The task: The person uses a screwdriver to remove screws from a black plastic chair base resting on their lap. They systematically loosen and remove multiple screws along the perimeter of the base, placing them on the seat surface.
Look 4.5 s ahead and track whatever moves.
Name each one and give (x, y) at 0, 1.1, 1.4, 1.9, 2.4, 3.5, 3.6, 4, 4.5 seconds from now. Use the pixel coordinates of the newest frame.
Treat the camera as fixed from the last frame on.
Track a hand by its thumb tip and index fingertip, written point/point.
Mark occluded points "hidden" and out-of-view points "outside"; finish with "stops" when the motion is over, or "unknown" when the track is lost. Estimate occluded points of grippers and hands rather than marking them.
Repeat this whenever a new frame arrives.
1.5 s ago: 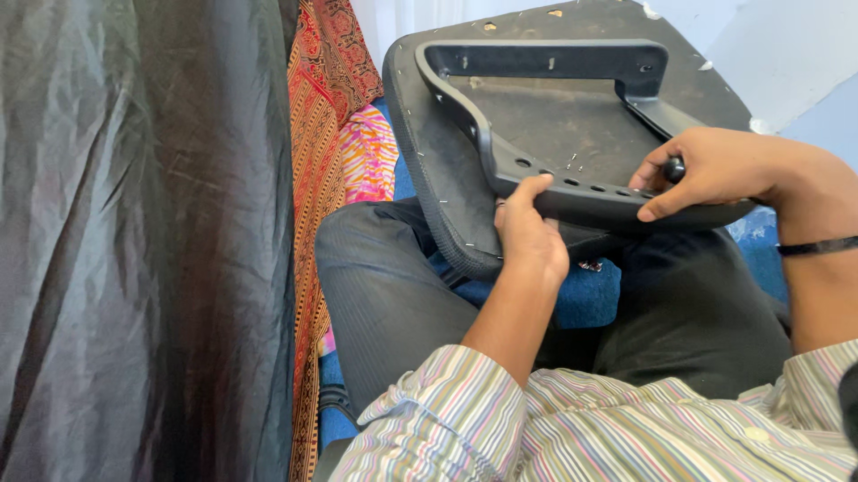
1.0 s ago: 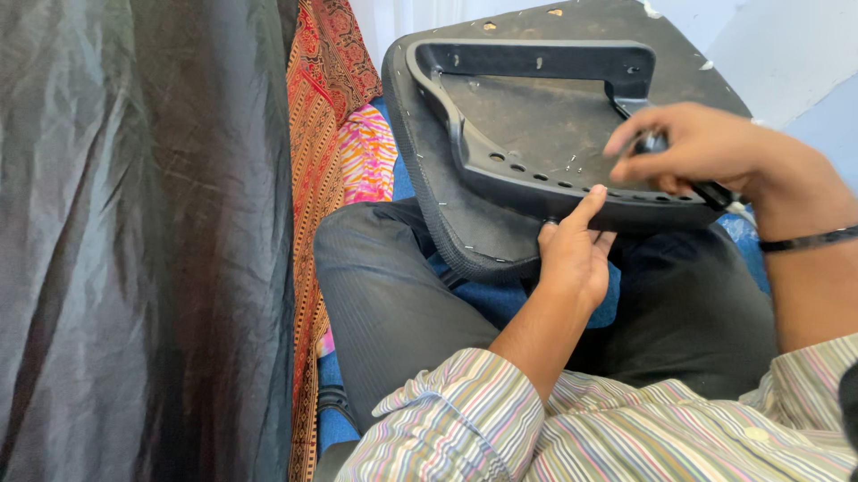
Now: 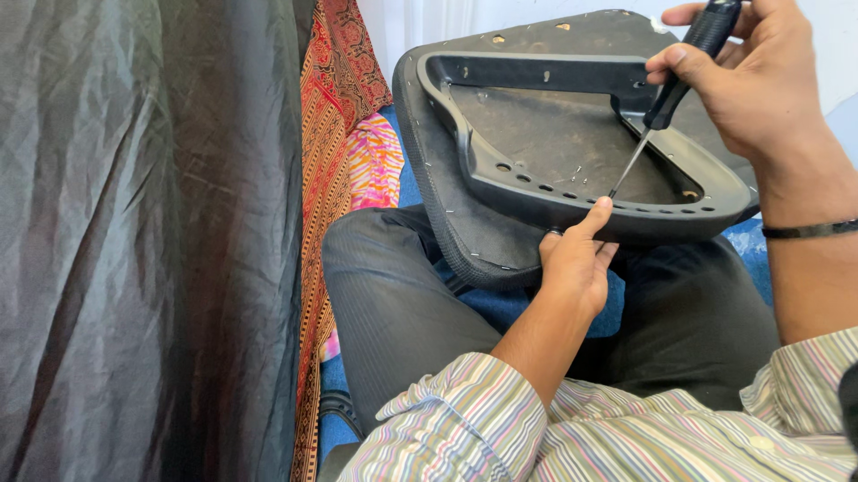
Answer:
black-handled screwdriver: (670, 94) (653, 88) (640, 94) (657, 97) (653, 101) (671, 102) (670, 99) (670, 102) (657, 105)
right hand: (675, 42)/(690, 6) (639, 50)/(658, 10) (632, 59)/(645, 21) (669, 25)/(673, 11) (696, 21)/(695, 9) (726, 34)/(721, 21) (737, 25)/(724, 18) (742, 14)/(720, 19) (726, 27)/(700, 17)

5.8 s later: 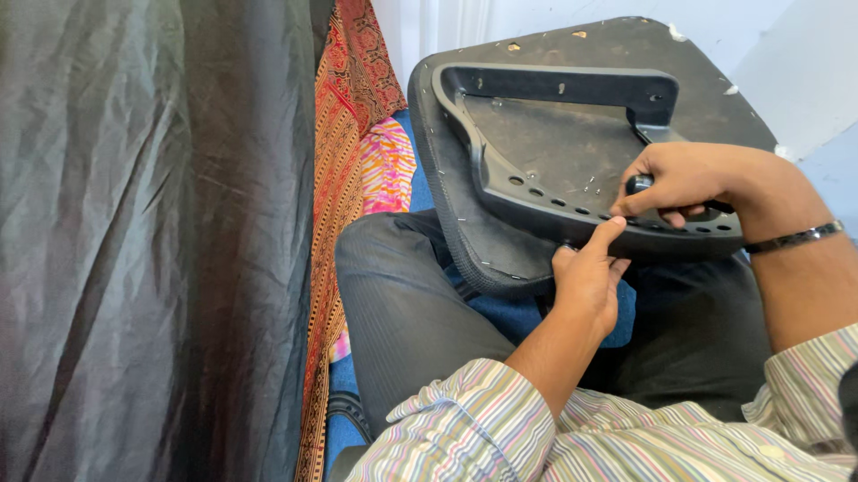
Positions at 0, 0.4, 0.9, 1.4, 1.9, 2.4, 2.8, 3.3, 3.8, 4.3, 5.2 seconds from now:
black-handled screwdriver: (670, 193) (652, 183) (651, 182) (648, 183) (650, 182) (654, 182) (654, 182) (652, 139) (669, 117) (736, 171) (678, 202)
black plastic chair armrest frame: (581, 220) (584, 218) (582, 217) (580, 217) (581, 217) (580, 215) (580, 215) (582, 215) (581, 215) (570, 207) (548, 192)
small dark screw: hidden hidden hidden hidden hidden hidden hidden (621, 165) (633, 139) hidden hidden
left hand: (616, 222)/(606, 221) (621, 222)/(608, 224) (621, 219)/(610, 221) (618, 218)/(609, 220) (618, 217)/(609, 220) (618, 215)/(609, 219) (618, 214)/(606, 221) (620, 216)/(605, 220) (619, 217)/(608, 223) (582, 190)/(578, 204) (578, 186)/(550, 192)
right hand: (615, 212)/(628, 216) (634, 212)/(636, 211) (623, 208)/(627, 212) (625, 208)/(629, 214) (625, 209)/(631, 213) (625, 209)/(631, 214) (631, 209)/(633, 210) (627, 165)/(627, 161) (641, 140)/(648, 128) (694, 201)/(702, 193) (651, 256)/(629, 212)

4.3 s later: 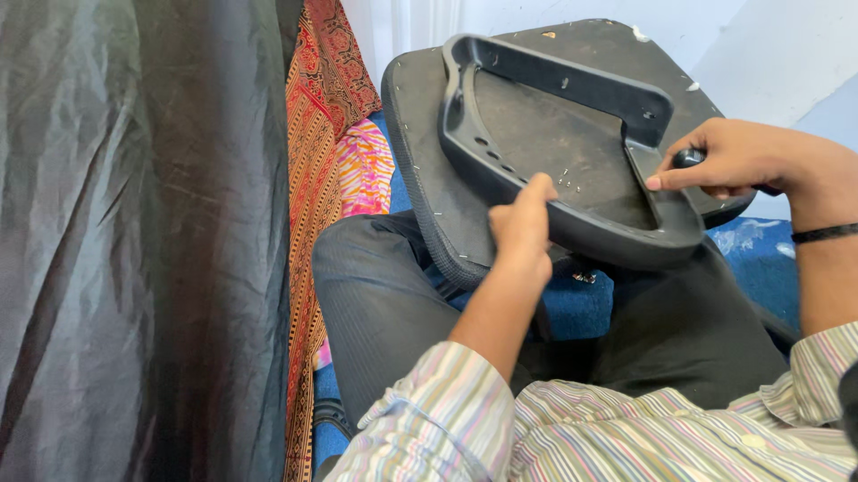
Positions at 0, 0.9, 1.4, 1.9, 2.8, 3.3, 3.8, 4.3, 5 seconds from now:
black-handled screwdriver: (697, 162) (643, 194) (687, 140) (664, 121) (644, 121) (644, 121) (646, 118) (645, 121) (653, 119)
black plastic chair armrest frame: (540, 204) (519, 190) (512, 190) stops
left hand: (551, 186)/(548, 200) (546, 182)/(521, 189) (581, 211)/(530, 201) (578, 214)/(528, 204) stops
right hand: (659, 193)/(667, 184) (619, 248)/(598, 206) (664, 100)/(658, 95) (684, 41)/(693, 60) (661, 52)/(682, 33) (700, 37)/(692, 36) (721, 40)/(700, 38) (714, 47)/(694, 45) (741, 42)/(707, 40)

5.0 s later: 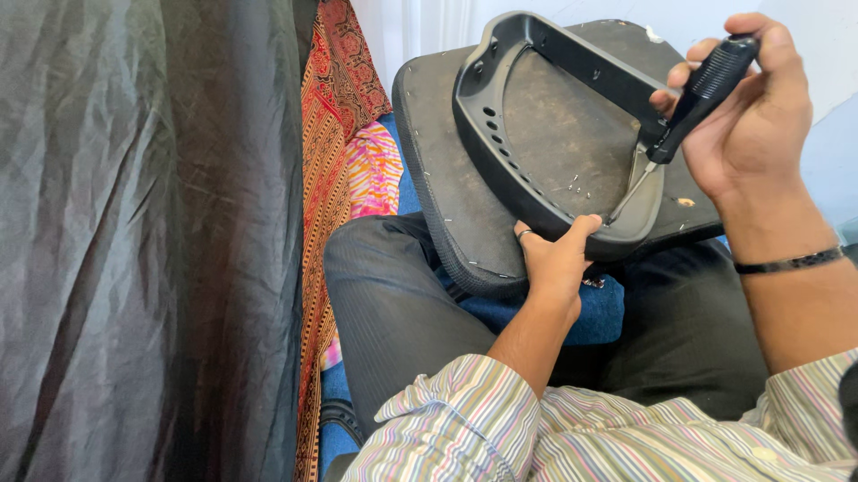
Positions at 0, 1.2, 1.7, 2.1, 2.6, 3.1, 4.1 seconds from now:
right hand: (772, 49)/(736, 47) (779, 51)/(740, 52) (779, 49)/(743, 47) (790, 51)/(745, 51) (783, 58)/(745, 47) (796, 47)/(748, 42) (711, 57)/(750, 45)

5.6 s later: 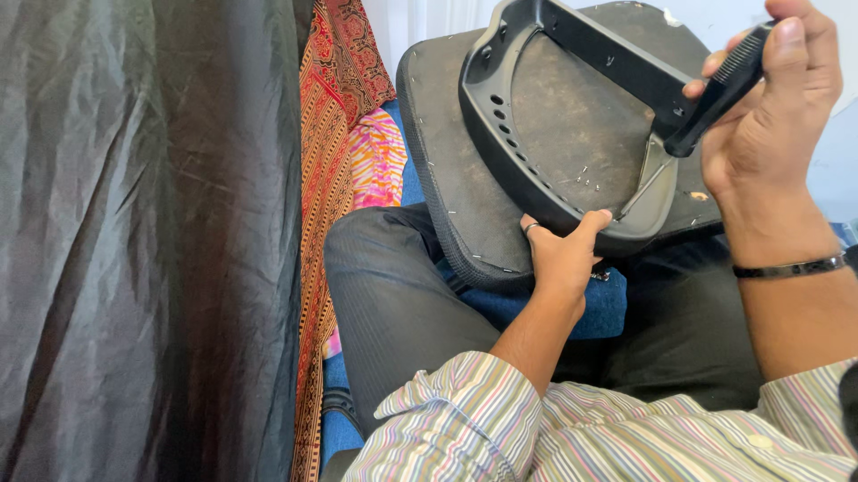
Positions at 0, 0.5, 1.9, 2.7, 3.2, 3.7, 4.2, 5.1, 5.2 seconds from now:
black-handled screwdriver: (700, 118) (698, 121) (704, 126) (712, 126) (706, 126) (713, 131) (715, 127) (705, 131) (704, 132)
left hand: (606, 214)/(543, 204) (606, 213)/(550, 203) (596, 214)/(558, 210) (599, 210)/(559, 204) (600, 208)/(557, 202) (600, 206)/(560, 201) (601, 206)/(561, 203) (597, 206)/(555, 205) (597, 200)/(550, 198)
right hand: (803, 48)/(773, 44) (790, 57)/(767, 53) (782, 65)/(770, 50) (819, 61)/(800, 40) (816, 65)/(790, 48) (821, 70)/(777, 69) stops

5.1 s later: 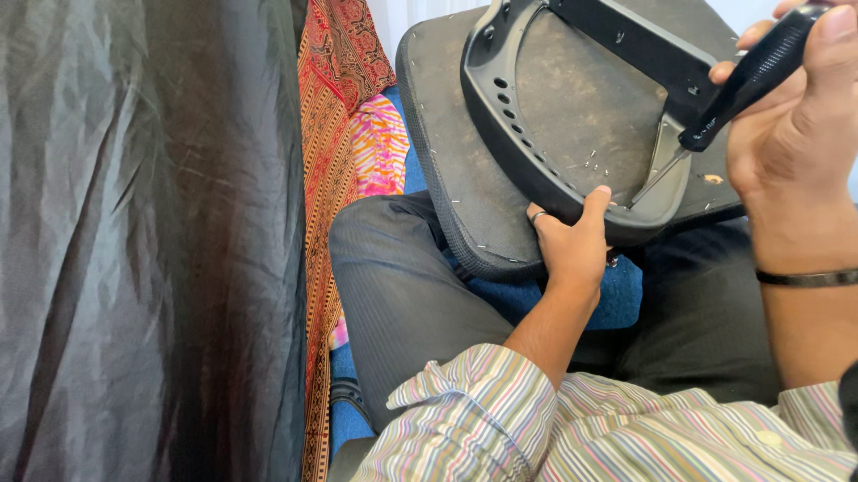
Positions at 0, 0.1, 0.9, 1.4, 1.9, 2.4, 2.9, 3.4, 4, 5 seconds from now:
black-handled screwdriver: (719, 111) (717, 112) (719, 111) (720, 110) (714, 109) (702, 108) (701, 109) (694, 108) (709, 111) (722, 108)

